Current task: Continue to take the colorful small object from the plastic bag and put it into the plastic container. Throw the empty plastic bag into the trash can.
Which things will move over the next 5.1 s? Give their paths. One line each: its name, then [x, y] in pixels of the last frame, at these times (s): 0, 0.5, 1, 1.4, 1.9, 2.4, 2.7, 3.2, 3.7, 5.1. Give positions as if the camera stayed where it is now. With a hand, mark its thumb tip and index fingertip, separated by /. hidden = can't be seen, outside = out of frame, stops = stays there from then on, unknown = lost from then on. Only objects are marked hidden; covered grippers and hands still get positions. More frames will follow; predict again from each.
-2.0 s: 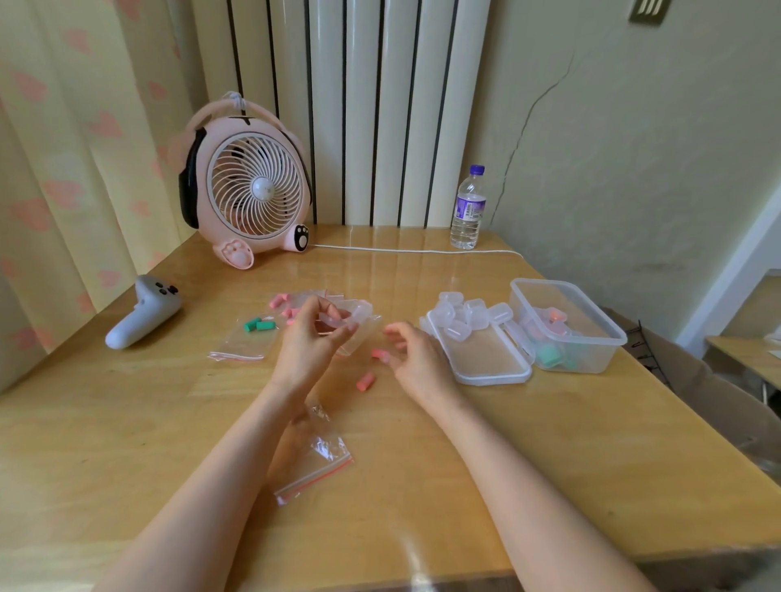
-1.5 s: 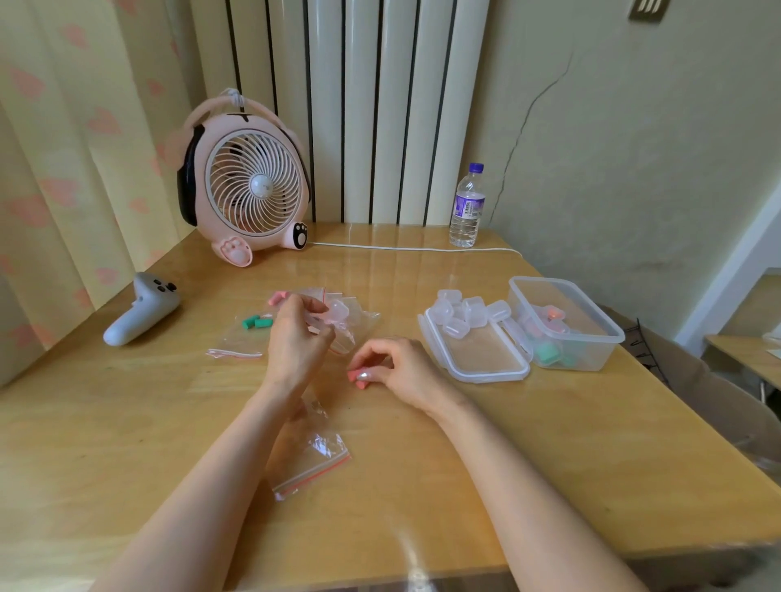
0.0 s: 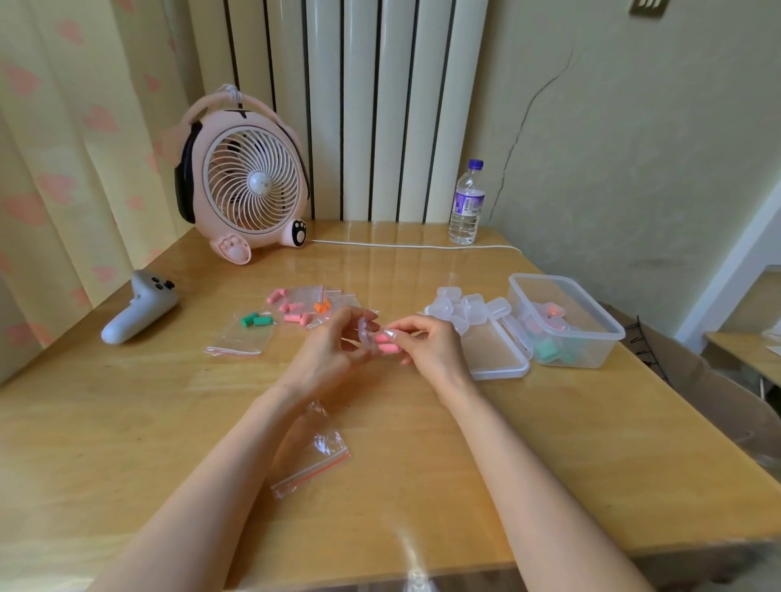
small clear plastic case: [376, 338] [387, 339] [522, 279] hidden hidden hidden hidden hidden hidden hidden
pink foam earplug: [384, 338] [386, 336] [523, 277] hidden hidden hidden hidden hidden hidden hidden
pink foam earplug: [389, 348] [387, 347] [522, 285] hidden hidden hidden hidden hidden hidden hidden
empty clear zip bag: hidden hidden hidden [352, 315] [494, 323] outside outside outside outside hidden
left hand: [380, 344]/[376, 317] [384, 330]/[377, 299] [371, 317]/[367, 309] [350, 341]/[336, 334] [486, 305]/[486, 300] [689, 431]/[703, 430] outside outside outside [302, 402]/[302, 391]
right hand: [392, 333]/[384, 333] [384, 337]/[395, 312] [528, 278]/[525, 266] [503, 299]/[489, 291] [479, 319]/[485, 310] [778, 532]/[773, 517] outside outside outside [384, 330]/[372, 330]

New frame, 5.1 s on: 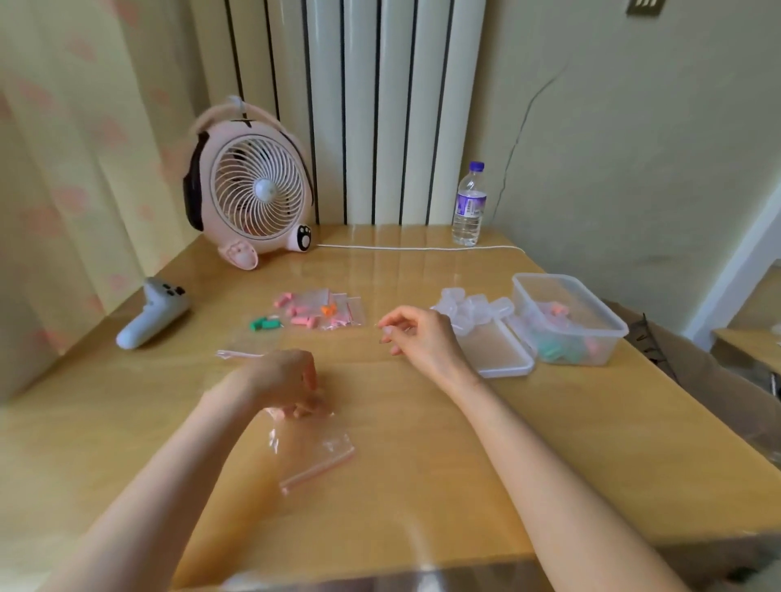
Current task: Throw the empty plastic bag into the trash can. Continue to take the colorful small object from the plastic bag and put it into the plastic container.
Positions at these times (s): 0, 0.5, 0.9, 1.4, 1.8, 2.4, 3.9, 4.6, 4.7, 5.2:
clear zip bag with red strip: [310, 444] [368, 337] [371, 367] [372, 368] [374, 371] [386, 354] [397, 354] [369, 352] [368, 347] [375, 350]
pale peach foam earplug: [290, 411] [325, 398] [354, 387] [368, 387] [362, 395] [384, 375] [394, 375] [373, 360] [376, 346] [373, 345]
pale peach foam earplug: [305, 409] [337, 400] [362, 393] [381, 390] [382, 397] [403, 372] [409, 374] [386, 349] [383, 334] [382, 338]
left hand: [311, 403]/[311, 392] [337, 315]/[325, 306] [384, 330]/[388, 329] [384, 335]/[354, 342] [387, 337]/[381, 326] [369, 313]/[366, 333] [366, 301]/[358, 331] [339, 330]/[339, 349] [338, 335]/[341, 355] [347, 357]/[348, 370]
right hand: [390, 331]/[378, 331] [392, 345]/[392, 345] [391, 343]/[388, 337] [386, 342]/[383, 325] [389, 352]/[393, 339] [391, 320]/[381, 321] [400, 335]/[409, 331] [392, 330]/[394, 320] [394, 326]/[393, 312] [405, 317]/[408, 305]

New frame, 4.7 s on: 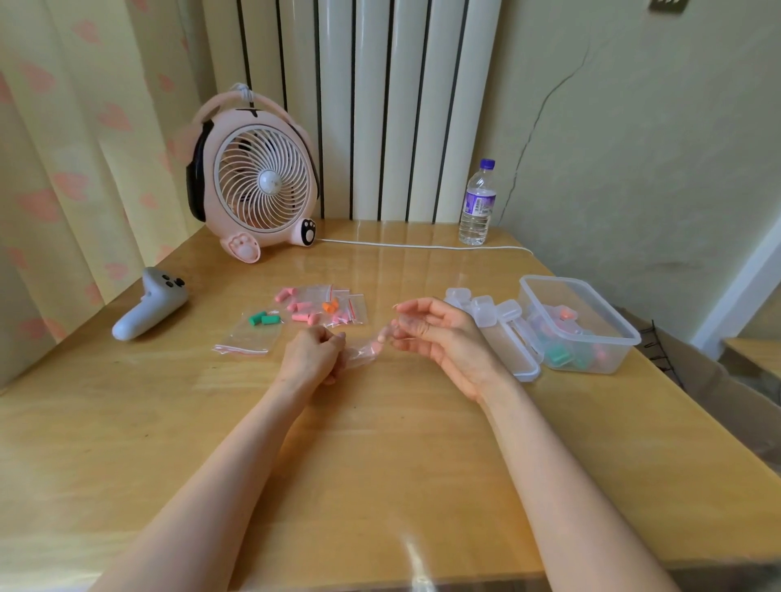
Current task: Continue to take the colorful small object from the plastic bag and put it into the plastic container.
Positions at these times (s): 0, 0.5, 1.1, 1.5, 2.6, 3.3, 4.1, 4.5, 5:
clear zip bag with red strip: [369, 348] [375, 351] [386, 334] [394, 320] stops
pale peach foam earplug: [377, 347] [374, 345] [343, 431] stops
pale peach foam earplug: [384, 334] [384, 339] [356, 368] [358, 372] [365, 383] stops
small clear plastic case: hidden hidden hidden hidden [464, 316] [391, 332] [380, 324] [386, 336] [387, 339]
left hand: [339, 333]/[341, 354] [347, 356]/[348, 370] [343, 325]/[340, 353] [377, 358]/[359, 360] [374, 329]/[372, 333] [402, 353]/[389, 315] [393, 337]/[387, 305] [403, 356]/[382, 325] [402, 362]/[378, 326]
right hand: [396, 326]/[396, 312] [408, 318]/[412, 305] [409, 305]/[408, 309] [427, 318]/[426, 311] [461, 318]/[471, 303] [394, 334]/[393, 308] [400, 321]/[392, 317] [387, 336]/[392, 335] [390, 337]/[402, 329]

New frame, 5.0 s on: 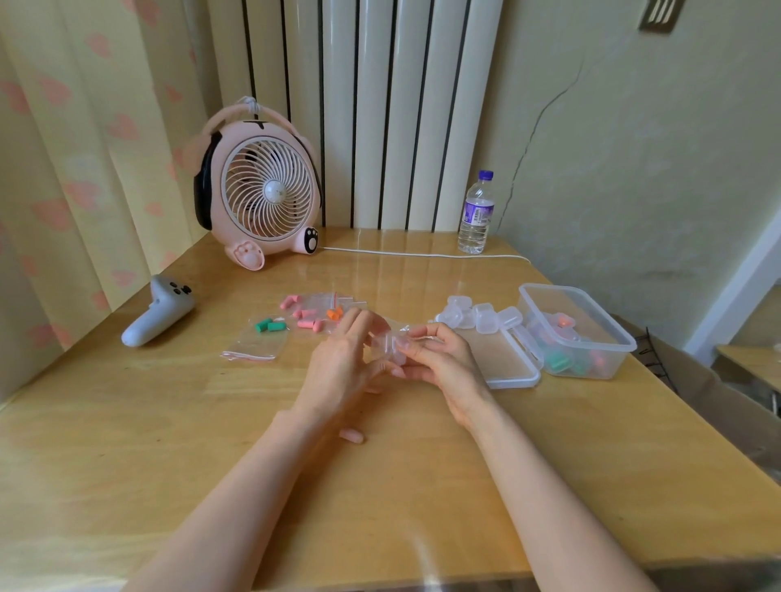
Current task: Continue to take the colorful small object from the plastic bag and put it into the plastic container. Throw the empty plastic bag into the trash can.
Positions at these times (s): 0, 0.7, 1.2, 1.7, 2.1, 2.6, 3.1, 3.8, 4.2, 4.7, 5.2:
clear zip bag with red strip: [403, 331] [403, 331] [403, 331] [403, 331] [403, 331] [403, 331] [403, 331] [403, 331] [493, 363] [655, 420] outside
pale peach foam earplug: [351, 436] [351, 436] [345, 427] [405, 349] [424, 335] [401, 352] hidden hidden hidden hidden hidden
pale peach foam earplug: [371, 389] [370, 389] [384, 379] [399, 367] [400, 370] [400, 363] hidden hidden hidden hidden hidden
small clear plastic case: [393, 345] [345, 312] [337, 325] [388, 358] [396, 366] [387, 352] [393, 360] [563, 296] hidden hidden hidden
left hand: [407, 368]/[383, 333] [348, 320]/[336, 322] [342, 336]/[329, 338] [398, 368]/[384, 340] [403, 379]/[390, 350] [404, 365]/[384, 329] [404, 375]/[395, 316] [404, 351]/[407, 349] [410, 351]/[422, 335] [557, 371]/[581, 374] [718, 473]/[752, 488]
right hand: [396, 344]/[407, 336] [360, 392]/[369, 380] [343, 438]/[345, 424] [402, 356]/[408, 351] [416, 335]/[405, 323] [402, 348]/[400, 347] [391, 357]/[395, 343] [570, 293]/[565, 278] [513, 329]/[502, 308] [630, 383]/[649, 387] outside

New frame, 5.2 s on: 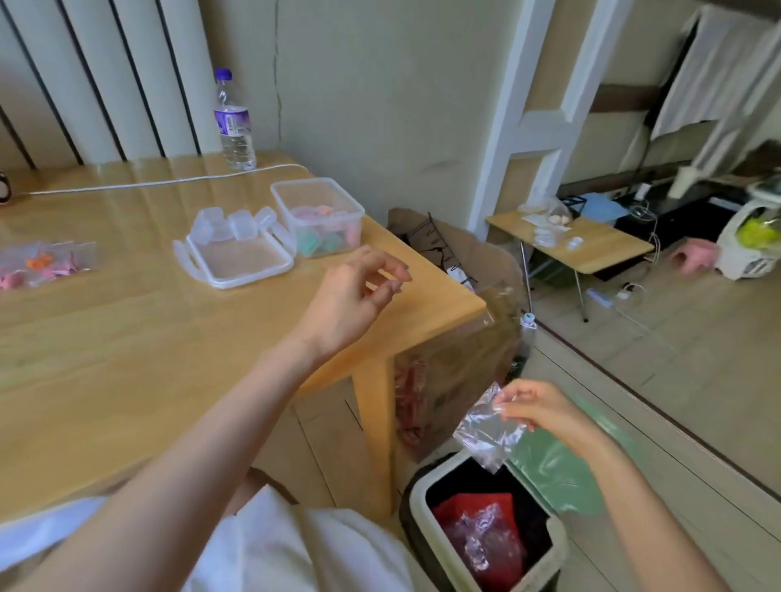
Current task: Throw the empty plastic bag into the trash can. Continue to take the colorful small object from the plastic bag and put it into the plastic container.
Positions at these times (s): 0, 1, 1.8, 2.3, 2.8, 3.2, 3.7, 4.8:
clear zip bag with red strip: [491, 430] [483, 527] hidden hidden hidden hidden hidden hidden
clear zip bag for pink earplugs: [67, 260] [67, 260] [67, 260] [59, 258] [56, 244] [95, 263] [96, 279] [105, 297]
pink foam earplug: hidden hidden hidden hidden [47, 264] [90, 280] [94, 297] [114, 312]
pink foam earplug: hidden hidden hidden hidden [63, 279] [102, 296] [97, 308] [112, 324]
left hand: [392, 281]/[407, 281] [342, 261]/[353, 261] [132, 272]/[134, 267] [52, 266]/[62, 261] [21, 232]/outside [54, 234]/[45, 216] [83, 257]/[70, 236] [104, 259]/[86, 275]
right hand: [501, 414]/[499, 412] [511, 288]/[505, 277] [192, 238]/[182, 236] [163, 247]/[147, 247] [94, 250]/[88, 239] [115, 266]/[113, 270] [93, 260]/[92, 235] [105, 252]/[111, 251]

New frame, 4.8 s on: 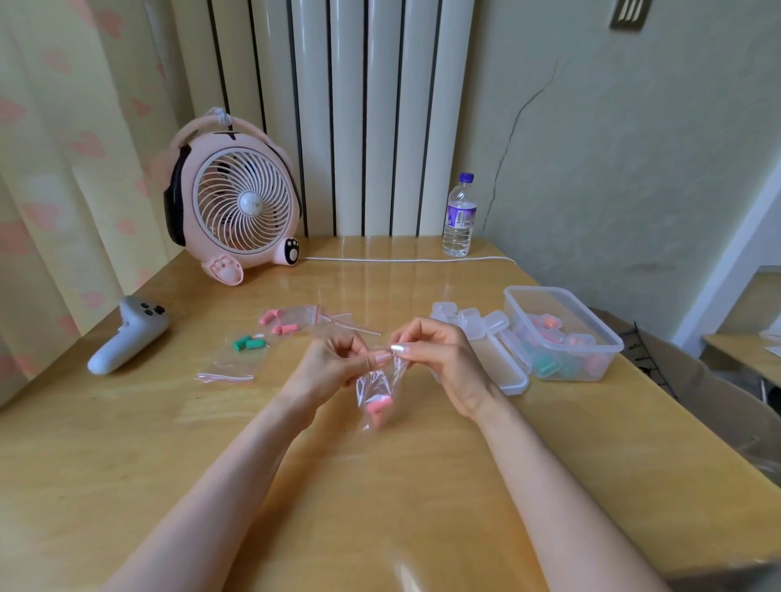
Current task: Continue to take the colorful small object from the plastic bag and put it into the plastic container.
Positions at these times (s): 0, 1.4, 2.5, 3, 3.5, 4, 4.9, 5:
clear zip bag for pink earplugs: [379, 391] [367, 359] [341, 330] [338, 338] hidden hidden hidden hidden
pink foam earplug: [379, 404] [376, 372] [364, 392] stops
pink foam earplug: [376, 416] [391, 347] [373, 384] stops
small clear plastic case: hidden hidden hidden hidden [439, 312] [374, 331] [377, 354] [374, 345]
left hand: [391, 359]/[370, 367] [338, 361]/[342, 374] [302, 324]/[315, 340] [311, 337]/[293, 339] [361, 342]/[363, 340] [386, 344]/[369, 318] [392, 374]/[372, 343] [385, 365]/[362, 336]
right hand: [395, 353]/[402, 356] [402, 344]/[399, 339] [440, 334]/[433, 334] [453, 337]/[441, 321] [439, 319]/[446, 305] [381, 337]/[379, 326] [371, 345]/[379, 339] [384, 344]/[389, 330]

